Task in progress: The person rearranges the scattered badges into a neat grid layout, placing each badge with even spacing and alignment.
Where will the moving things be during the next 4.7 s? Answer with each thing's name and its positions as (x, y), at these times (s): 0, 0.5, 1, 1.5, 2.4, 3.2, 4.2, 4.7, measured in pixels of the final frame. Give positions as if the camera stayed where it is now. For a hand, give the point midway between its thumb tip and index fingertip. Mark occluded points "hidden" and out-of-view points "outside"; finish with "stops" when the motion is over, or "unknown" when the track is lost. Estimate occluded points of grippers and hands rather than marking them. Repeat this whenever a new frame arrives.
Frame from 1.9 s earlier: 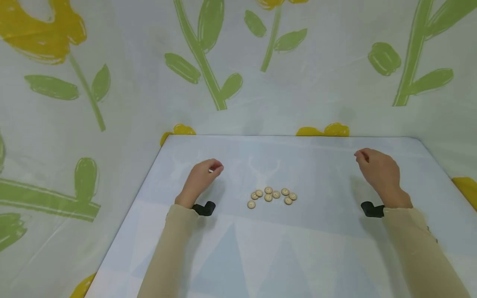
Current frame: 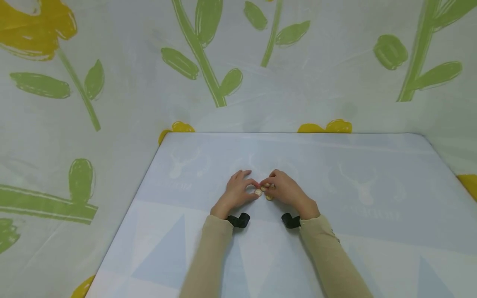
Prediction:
round wooden badge: (263, 189) (264, 188) (269, 188) (269, 188) (270, 182) (270, 175) (262, 172) (260, 175)
right hand: (262, 189) (263, 190) (269, 190) (267, 189) (268, 183) (269, 175) (262, 172) (260, 174)

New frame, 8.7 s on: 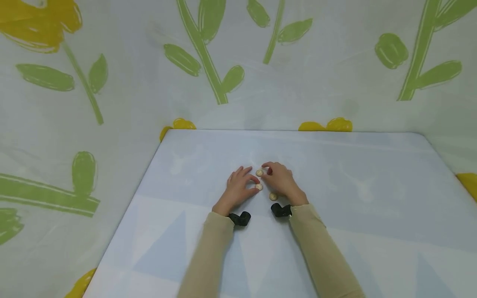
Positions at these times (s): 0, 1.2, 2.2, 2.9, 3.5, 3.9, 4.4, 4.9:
round wooden badge: hidden (278, 182) (278, 182) (276, 183) (277, 180) (276, 178) (278, 172) (276, 170)
right hand: (260, 171) (272, 172) (272, 180) (275, 184) (274, 182) (274, 179) (276, 173) (275, 171)

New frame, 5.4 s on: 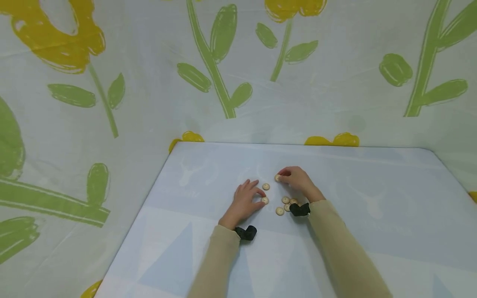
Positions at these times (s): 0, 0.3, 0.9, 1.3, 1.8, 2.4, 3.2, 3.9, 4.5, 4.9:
round wooden badge: (278, 178) (276, 175) (271, 173) (267, 174) stops
right hand: (277, 177) (274, 175) (270, 174) (268, 173) (268, 174) (267, 176) (267, 175) (268, 175) (275, 173) (282, 181)

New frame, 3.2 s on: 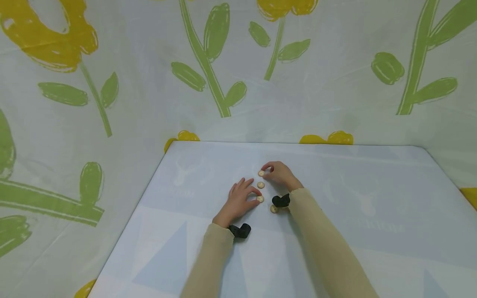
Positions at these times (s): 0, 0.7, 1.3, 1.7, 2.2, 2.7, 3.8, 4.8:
right hand: (262, 174) (263, 174) (270, 171) (276, 180) (279, 188) (278, 196) stops

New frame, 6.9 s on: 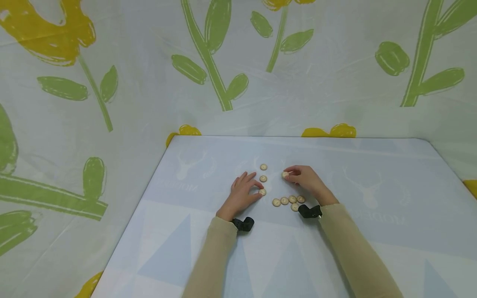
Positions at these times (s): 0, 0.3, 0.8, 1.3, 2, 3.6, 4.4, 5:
round wooden badge: (285, 175) (282, 173) (280, 170) (279, 170) stops
right hand: (284, 176) (281, 174) (279, 171) stops

